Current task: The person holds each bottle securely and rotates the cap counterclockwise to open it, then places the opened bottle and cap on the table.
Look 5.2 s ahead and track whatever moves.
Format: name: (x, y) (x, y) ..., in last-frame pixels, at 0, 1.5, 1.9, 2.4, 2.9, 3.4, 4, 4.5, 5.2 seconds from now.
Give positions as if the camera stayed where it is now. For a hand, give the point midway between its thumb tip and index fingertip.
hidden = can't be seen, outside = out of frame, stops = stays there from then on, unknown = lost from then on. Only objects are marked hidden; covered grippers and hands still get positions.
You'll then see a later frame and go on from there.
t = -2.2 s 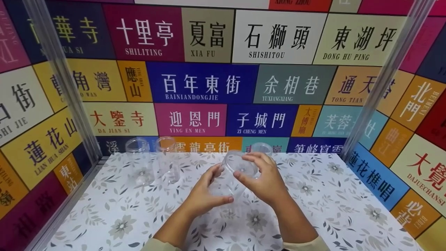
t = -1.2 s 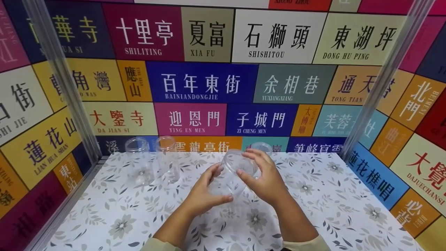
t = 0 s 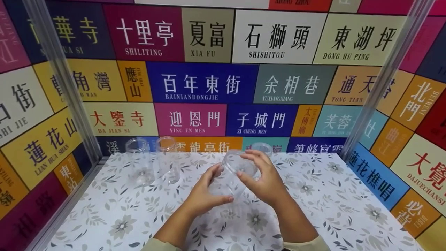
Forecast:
wide clear plastic lid: (239, 164) (240, 164) (240, 164) (240, 164) (242, 165) (242, 166) (242, 166) (243, 168) (249, 161)

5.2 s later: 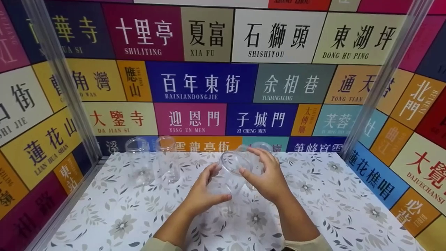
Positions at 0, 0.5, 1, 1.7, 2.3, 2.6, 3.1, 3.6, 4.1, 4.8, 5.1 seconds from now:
wide clear plastic jar: (225, 178) (217, 171) (204, 165) (202, 164) (200, 164) (200, 163) stops
wide clear plastic lid: (249, 160) (254, 158) (277, 158) (306, 165) (318, 174) (320, 176) (319, 182) stops
left hand: (229, 175) (218, 167) (206, 163) (203, 163) (201, 163) (199, 162) (198, 161) (197, 161) (196, 158) (208, 160) (217, 164)
right hand: (248, 155) (255, 151) (277, 151) (309, 158) (322, 167) (326, 170) (326, 177) (325, 179) (319, 166) (301, 157) (293, 153)

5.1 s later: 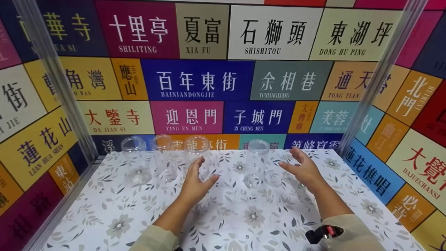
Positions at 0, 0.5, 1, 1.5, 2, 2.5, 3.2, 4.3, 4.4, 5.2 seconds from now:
narrow clear plastic bottle: (255, 167) (255, 167) (255, 167) (254, 167) (248, 171) (239, 170) (232, 170) (227, 169) stops
small translucent cap: (259, 145) (259, 145) (259, 145) (257, 146) (254, 147) (250, 147) (246, 148) (242, 148) (242, 148) (243, 152)
left hand: (214, 162) (223, 169) (229, 172) (229, 172) (227, 169) (228, 170) (230, 171) (227, 168) stops
right hand: (290, 151) (277, 148) (266, 146) (264, 146) (260, 147) (256, 147) (251, 148) (249, 147) stops

